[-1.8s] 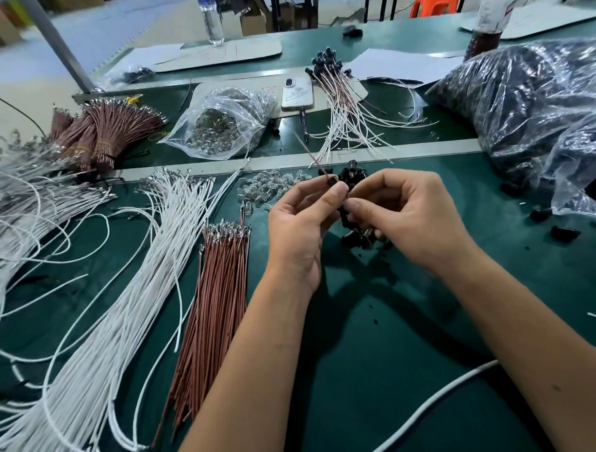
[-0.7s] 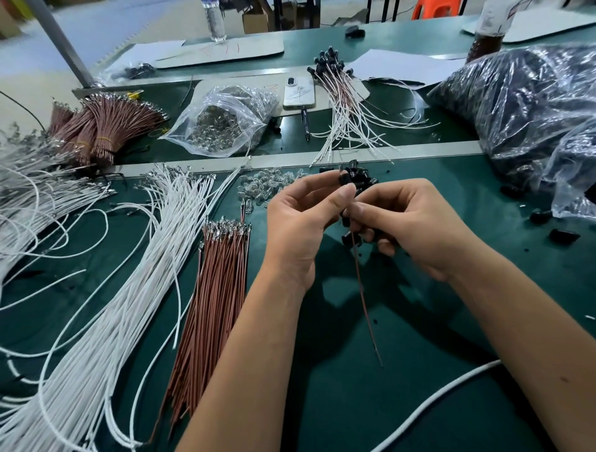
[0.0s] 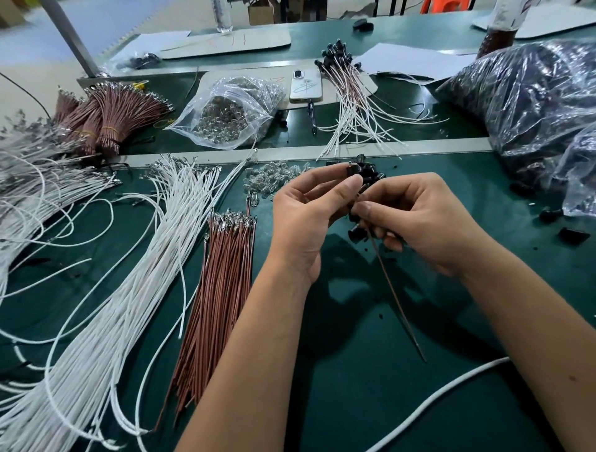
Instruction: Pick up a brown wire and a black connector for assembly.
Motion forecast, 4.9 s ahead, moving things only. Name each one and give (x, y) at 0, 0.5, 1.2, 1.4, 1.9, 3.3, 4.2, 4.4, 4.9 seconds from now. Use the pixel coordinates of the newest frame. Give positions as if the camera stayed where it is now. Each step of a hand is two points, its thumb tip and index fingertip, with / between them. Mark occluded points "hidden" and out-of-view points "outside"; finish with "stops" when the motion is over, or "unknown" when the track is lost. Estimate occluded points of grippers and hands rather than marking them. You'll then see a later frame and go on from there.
small black connector: (354, 171) (345, 167) (270, 161) (179, 176) (114, 197) (403, 221) stops
brown wire: (384, 270) (389, 271) (309, 268) (215, 268) (179, 267) (338, 284) (339, 277) (340, 274) (345, 280)
white wire: hidden hidden hidden hidden hidden (467, 130) (450, 121) (448, 121) (458, 118)
left hand: (358, 188)/(355, 176) (353, 182)/(348, 170) (277, 168)/(274, 169) (182, 181)/(172, 177) (122, 201)/(113, 195) (398, 214)/(403, 220) (398, 221)/(397, 213) (398, 222)/(395, 211) (409, 227)/(403, 222)
right hand: (356, 210)/(358, 217) (355, 214)/(360, 224) (293, 184)/(297, 211) (216, 194)/(235, 220) (186, 240)/(195, 232) (452, 138)/(450, 149) (407, 170)/(403, 176) stops

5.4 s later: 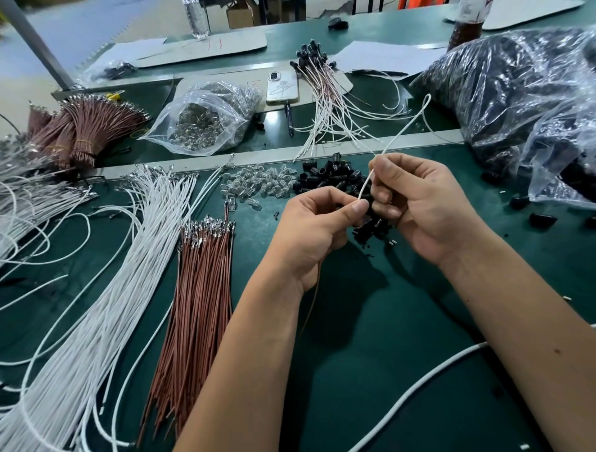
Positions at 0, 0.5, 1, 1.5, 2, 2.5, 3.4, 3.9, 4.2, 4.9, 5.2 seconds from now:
small black connector: (361, 203) (355, 196) (355, 200) (355, 196) (353, 195) (354, 196) (357, 187) (362, 188) (361, 193) (360, 195) (356, 194)
brown wire: (319, 275) (362, 303) (350, 292) (349, 274) (348, 274) (346, 277) (316, 251) (317, 256) hidden hidden hidden
white wire: (419, 112) (432, 100) (463, 109) (473, 123) (474, 132) (474, 134) (487, 155) (493, 150) (491, 144) (477, 121) (479, 139)
left hand: (363, 209)/(357, 215) (351, 208)/(361, 190) (361, 218)/(356, 192) (361, 214)/(351, 179) (359, 213)/(348, 181) (359, 214)/(348, 182) (353, 197)/(349, 190) (355, 197)/(353, 193) (357, 206)/(349, 196) stops
right hand: (375, 163)/(372, 171) (381, 163)/(381, 164) (376, 166)/(383, 165) (376, 169)/(387, 162) (368, 175)/(375, 169) (359, 182)/(366, 175) (370, 178)/(368, 177) (374, 177)/(370, 180) (364, 181)/(368, 185) (366, 185)/(369, 193) (365, 180)/(364, 190)

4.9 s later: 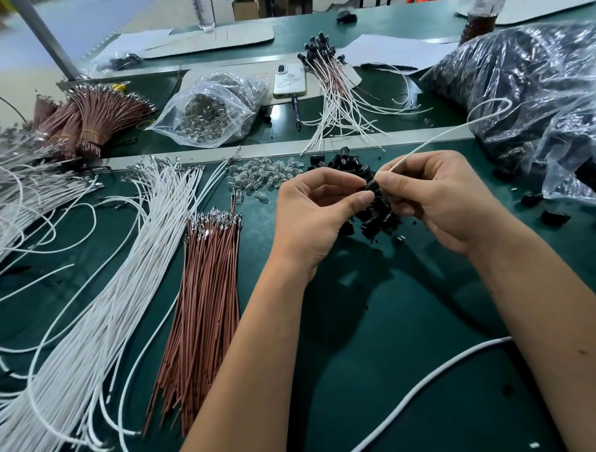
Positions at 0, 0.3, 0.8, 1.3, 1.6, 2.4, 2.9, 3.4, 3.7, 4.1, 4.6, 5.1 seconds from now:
small black connector: (371, 188) (366, 188) (369, 192) (373, 197) (349, 173) (343, 165) (350, 168) (344, 178) (341, 173) stops
brown wire: hidden hidden hidden (342, 258) (351, 279) (336, 277) (339, 275) (338, 280) (341, 277) (342, 274) (356, 273) (347, 273)
white wire: (494, 115) (495, 132) (487, 136) (464, 122) (381, 96) (345, 183) (353, 243) (401, 298) (388, 301) (384, 306) (386, 315) (423, 355)
left hand: (371, 201)/(360, 190) (366, 203)/(357, 192) (370, 207)/(358, 193) (375, 212)/(369, 188) (355, 189)/(355, 168) (346, 176)/(343, 163) (354, 182)/(347, 169) (351, 190)/(340, 179) (348, 184)/(337, 174) (345, 180)/(337, 170) (347, 186)/(335, 173) (350, 188)/(339, 172)
right hand: (376, 179)/(379, 187) (376, 174)/(375, 184) (369, 176)/(373, 188) (375, 157)/(371, 169) (357, 180)/(359, 191) (348, 232)/(352, 246) (350, 216)/(348, 236) (348, 206)/(346, 225) (343, 203)/(346, 216) (341, 196)/(352, 215) (342, 187)/(350, 196) (343, 221)/(351, 231)

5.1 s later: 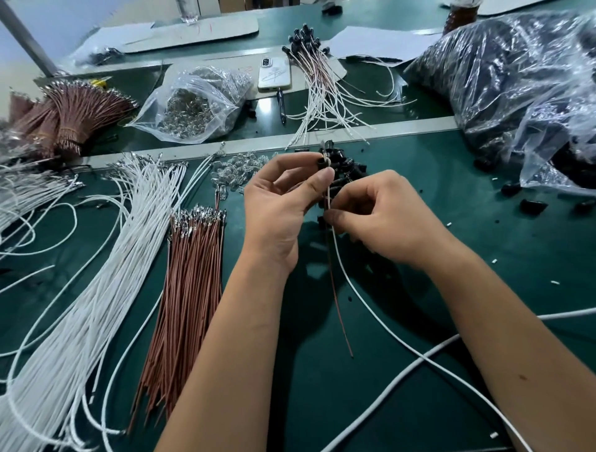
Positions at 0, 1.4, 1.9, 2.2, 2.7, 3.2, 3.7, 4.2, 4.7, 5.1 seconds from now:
small black connector: (324, 165) (326, 162) (321, 159) (320, 158) (317, 159) (322, 161) (315, 171) (317, 174) (319, 191) (315, 186)
brown wire: (331, 266) (362, 265) (361, 263) (371, 263) (361, 254) (373, 249) (353, 256) (346, 257) (347, 267) (343, 276)
white wire: (405, 343) (390, 328) (387, 324) (390, 313) (382, 310) (386, 304) (384, 314) (384, 313) (391, 322) (364, 322)
left hand: (332, 181)/(320, 165) (339, 170)/(328, 162) (336, 167)/(324, 160) (336, 166)/(321, 163) (331, 166)/(318, 161) (333, 169)/(321, 165) (312, 156)/(310, 161) (317, 156)/(314, 157) (325, 172)/(322, 176) (317, 169)/(315, 175)
right hand: (327, 214)/(334, 224) (335, 179)/(328, 193) (332, 178)/(323, 191) (336, 179)/(326, 192) (330, 184)/(326, 192) (333, 182)/(334, 187) (325, 197)/(327, 202) (324, 201)/(322, 202) (328, 219)/(324, 227) (326, 194)/(328, 211)

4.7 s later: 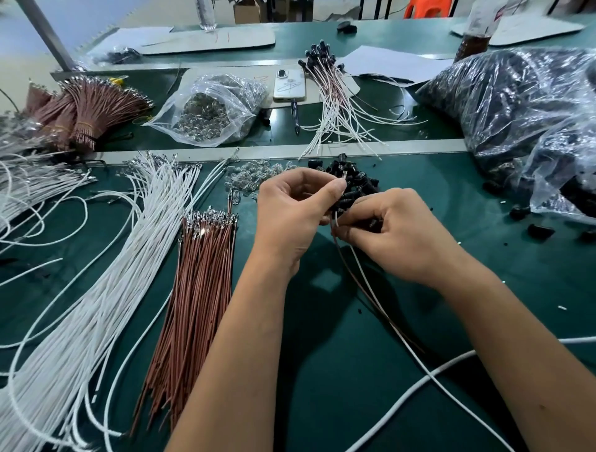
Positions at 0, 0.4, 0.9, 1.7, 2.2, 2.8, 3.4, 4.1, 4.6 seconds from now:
small black connector: (335, 202) (332, 197) (306, 190) (345, 203) (345, 202) (345, 200) (352, 196) (354, 192) (355, 197)
brown wire: (358, 280) (354, 289) (298, 296) (361, 284) (367, 281) (367, 278) (370, 278) (371, 282) (372, 283)
white wire: (400, 337) (374, 336) (315, 343) (380, 337) (391, 338) (388, 339) (389, 340) (394, 340) (396, 340)
left hand: (342, 185)/(339, 188) (334, 181)/(334, 187) (313, 174)/(315, 186) (343, 194)/(344, 185) (343, 191)/(342, 184) (342, 189)/(343, 183) (348, 189)/(347, 179) (356, 201)/(349, 185) (355, 195)/(351, 185)
right hand: (341, 230)/(337, 238) (342, 206)/(342, 223) (303, 207)/(306, 225) (353, 214)/(362, 220) (354, 210)/(361, 217) (352, 214)/(355, 217) (344, 209)/(347, 220) (347, 208)/(349, 217) (348, 212)/(351, 218)

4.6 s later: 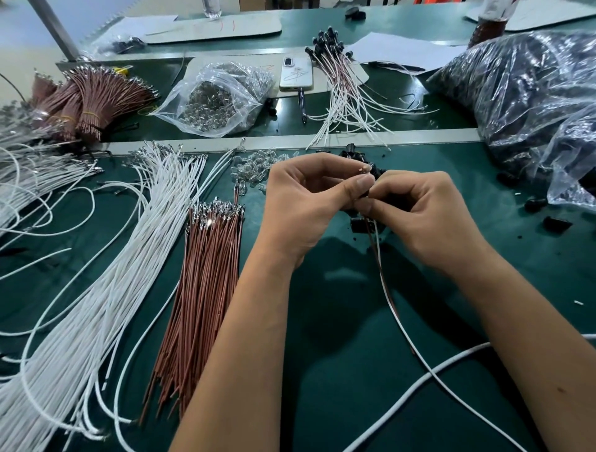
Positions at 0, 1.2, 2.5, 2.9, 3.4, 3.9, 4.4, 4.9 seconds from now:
small black connector: (365, 187) (368, 182) (377, 181) (374, 184) (376, 180) stops
brown wire: (382, 275) (379, 272) (377, 271) (378, 271) (379, 271) (381, 270) (378, 269) (391, 266)
left hand: (365, 185)/(361, 174) (370, 185)/(369, 170) (376, 192)/(373, 170) (379, 206)/(373, 176) (380, 201)/(369, 171) (378, 200)/(369, 168) (381, 200)/(368, 170) (385, 200)/(371, 168)
right hand: (357, 203)/(360, 209) (360, 201)/(355, 209) (363, 197)/(361, 204) (364, 202)/(370, 220) (364, 204)/(362, 213) (361, 192)/(369, 212) (362, 194)/(362, 212) (370, 189)/(367, 189)

